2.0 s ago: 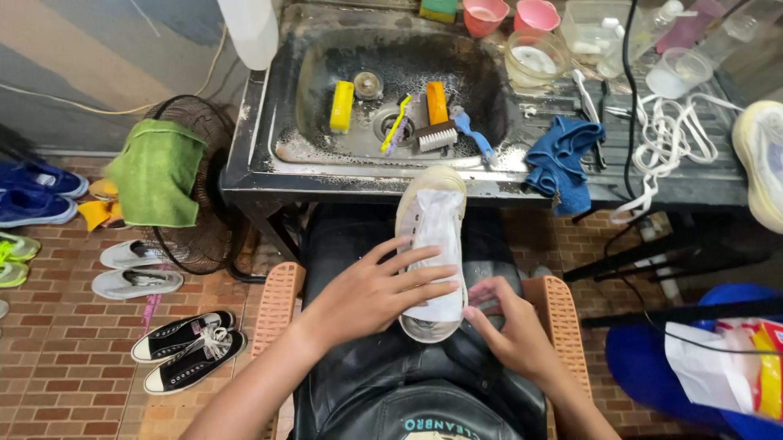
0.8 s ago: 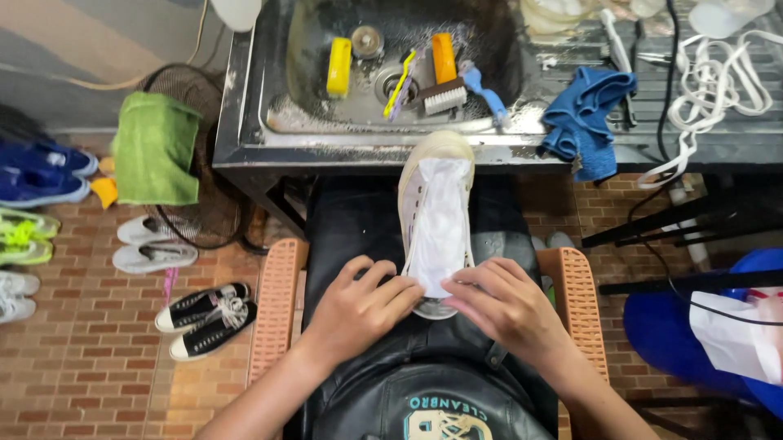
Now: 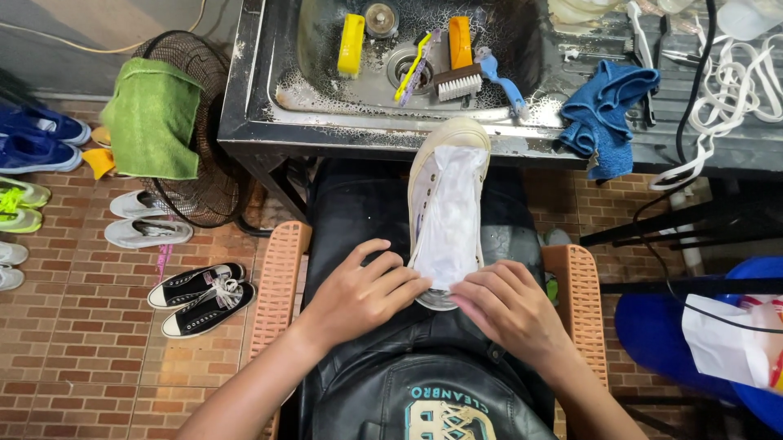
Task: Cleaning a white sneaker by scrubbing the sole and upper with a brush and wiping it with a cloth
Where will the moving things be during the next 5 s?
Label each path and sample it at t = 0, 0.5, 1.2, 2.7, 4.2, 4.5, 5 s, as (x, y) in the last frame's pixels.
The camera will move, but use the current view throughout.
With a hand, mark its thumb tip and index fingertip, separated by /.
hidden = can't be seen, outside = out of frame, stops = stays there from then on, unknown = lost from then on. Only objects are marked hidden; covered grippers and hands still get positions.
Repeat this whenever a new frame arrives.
white sneaker with blue swoosh: (448, 213) (450, 214) (450, 213) (440, 217) (466, 28) outside outside
black toothbrush: (659, 48) (659, 48) (659, 48) (659, 48) (659, 48) (655, 25) outside
left hand: (418, 281)/(425, 282) (414, 289)/(429, 283) (411, 277)/(398, 280) (414, 288)/(404, 281) outside/(466, 15) outside outside
right hand: (453, 300)/(457, 287) (462, 296)/(451, 291) (439, 289)/(428, 275) (450, 294)/(447, 284) (668, 23)/(675, 21) (644, 40)/(659, 47) (661, 49)/(667, 60)

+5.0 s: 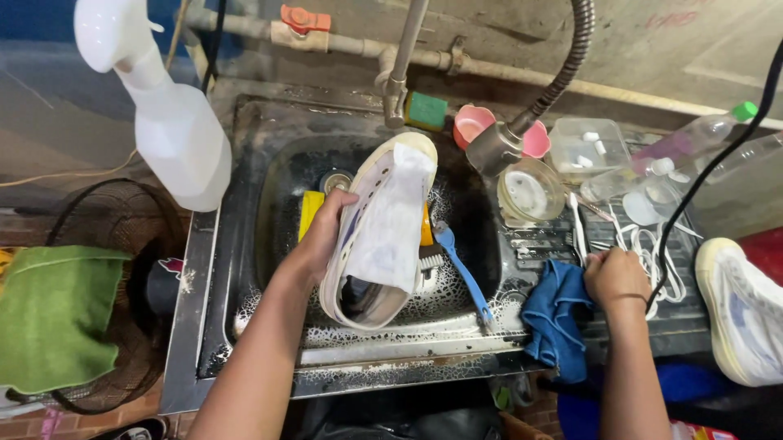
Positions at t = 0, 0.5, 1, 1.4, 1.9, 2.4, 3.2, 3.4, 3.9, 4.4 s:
white sneaker with blue swoosh: (379, 232) (387, 243) (390, 238) (389, 244) (387, 249) (390, 253) (390, 249) stops
white toothbrush: (579, 227) (579, 227) (579, 227) (600, 205) (538, 208) (463, 205) (560, 205) (552, 208) (474, 213) (466, 221)
black toothbrush: (579, 211) (576, 203) (593, 217) (621, 239) stops
left hand: (355, 198)/(379, 209) (380, 205)/(387, 226) (386, 200)/(390, 222) (373, 205)/(388, 224) (383, 206)/(390, 230) (389, 209)/(399, 233) (393, 203)/(398, 229) (396, 207)/(400, 230) (386, 206)/(398, 230) (388, 205)/(395, 227)
right hand: (594, 259)/(598, 263) (595, 225)/(591, 209) (584, 245)/(591, 246) (622, 225)/(622, 226) (546, 221)/(538, 207) (482, 220)/(475, 220) (581, 230)/(577, 221) (568, 223)/(562, 218) (496, 254)/(485, 245) (486, 252)/(477, 238)

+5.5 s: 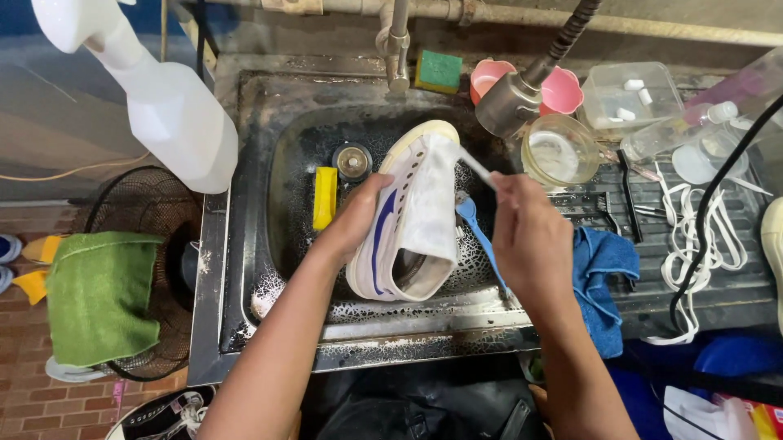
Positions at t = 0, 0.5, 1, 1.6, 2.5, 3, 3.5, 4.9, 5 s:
white toothbrush: (481, 171) (570, 171) (475, 181) (472, 168) (475, 147) (576, 176) (450, 183) (496, 189) (492, 211)
left hand: (395, 169)/(402, 187) (385, 161)/(392, 173) (389, 166)/(389, 168) (394, 172)/(398, 168) (399, 170)/(413, 195) (398, 167)/(410, 193) (386, 164)/(392, 172) (397, 177)/(407, 178) (392, 176)/(402, 173)
right hand: (506, 200)/(494, 180) (586, 187)/(581, 184) (506, 218)/(492, 197) (496, 199)/(485, 184) (500, 184)/(489, 165) (594, 188)/(591, 188) (470, 210)/(455, 194) (525, 197)/(511, 193) (504, 212)/(485, 211)

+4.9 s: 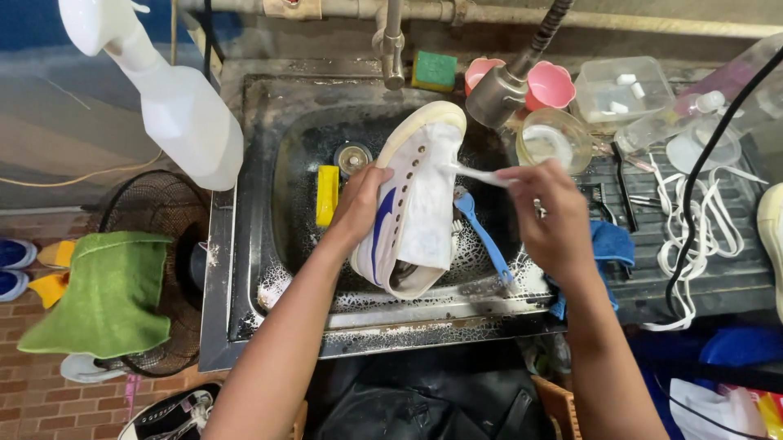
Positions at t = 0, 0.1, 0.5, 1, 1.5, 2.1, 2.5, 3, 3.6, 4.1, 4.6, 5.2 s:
white toothbrush: (487, 177) (483, 197) (476, 202) (565, 149) (477, 196) (472, 187) (464, 167) (578, 153) (462, 247) (468, 228) (571, 149) (458, 231)
left hand: (393, 169)/(404, 171) (388, 168)/(399, 166) (385, 170)/(398, 169) (374, 163)/(391, 171) (368, 167)/(380, 176) (370, 168)/(380, 176) (376, 170)/(391, 177) (381, 164)/(395, 174) (373, 160)/(397, 170) (380, 164)/(404, 177) (387, 161)/(394, 181) (386, 167)/(394, 180)
right hand: (515, 183)/(501, 179) (495, 198)/(477, 197) (495, 195)/(474, 200) (589, 156)/(578, 153) (503, 225)/(486, 211) (502, 221)/(483, 205) (482, 200)/(474, 188) (597, 169)/(592, 165) (488, 256)/(474, 244) (496, 232)/(472, 225) (595, 170)/(583, 153) (486, 233)/(462, 229)

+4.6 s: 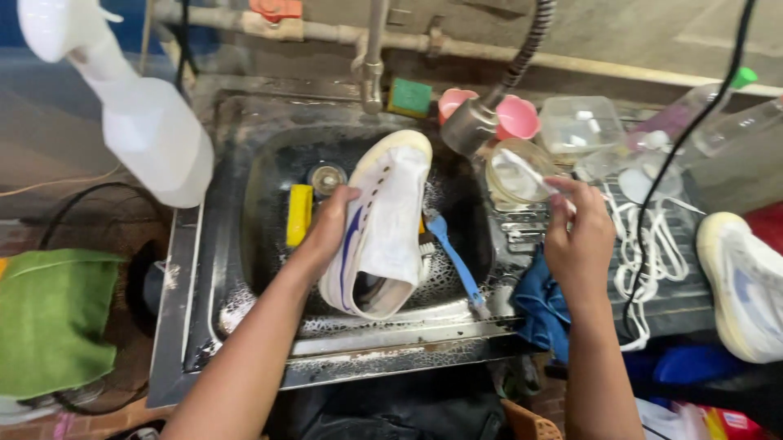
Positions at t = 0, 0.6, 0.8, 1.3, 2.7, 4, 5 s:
white toothbrush: (538, 178) (433, 255) (449, 237) (521, 186) (421, 247) (404, 285) (539, 183)
left hand: (363, 183)/(370, 203) (362, 189)/(369, 202) (359, 191)/(368, 202) (350, 191)/(367, 202) (341, 187)/(361, 205) (332, 185)/(354, 188) (359, 183)/(366, 201)
right hand: (560, 198)/(549, 182) (460, 257)/(438, 253) (493, 238)/(466, 237) (557, 197)/(534, 186) (439, 269)/(431, 253) (450, 303)/(431, 289) (556, 198)/(550, 193)

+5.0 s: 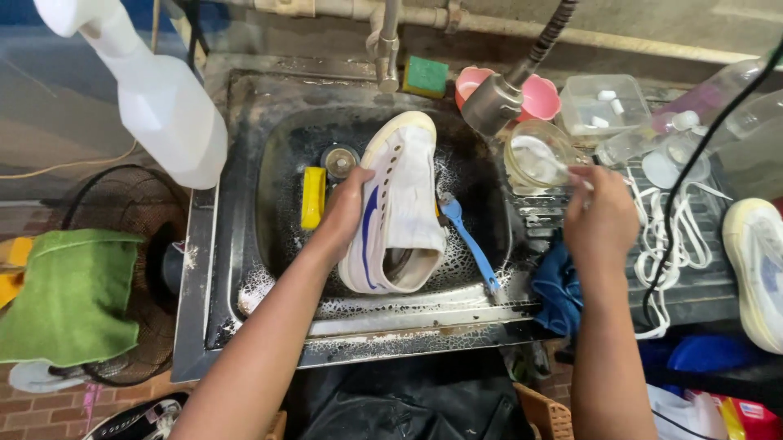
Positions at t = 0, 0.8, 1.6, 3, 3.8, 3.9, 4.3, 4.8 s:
white toothbrush: (562, 166) (409, 267) (409, 271) (461, 265) (441, 284) (465, 293) (560, 163) (478, 220)
left hand: (376, 165)/(382, 184) (363, 168)/(380, 193) (364, 169)/(384, 196) (366, 158)/(386, 173) (376, 172)/(392, 201) (369, 169)/(388, 196) (374, 170)/(391, 198) (379, 175)/(400, 203)
right hand: (579, 181)/(574, 176) (446, 275)/(420, 269) (462, 284)/(418, 272) (502, 259)/(487, 260) (469, 261)/(454, 268) (496, 259)/(482, 270) (586, 171)/(579, 169) (515, 203)/(501, 199)

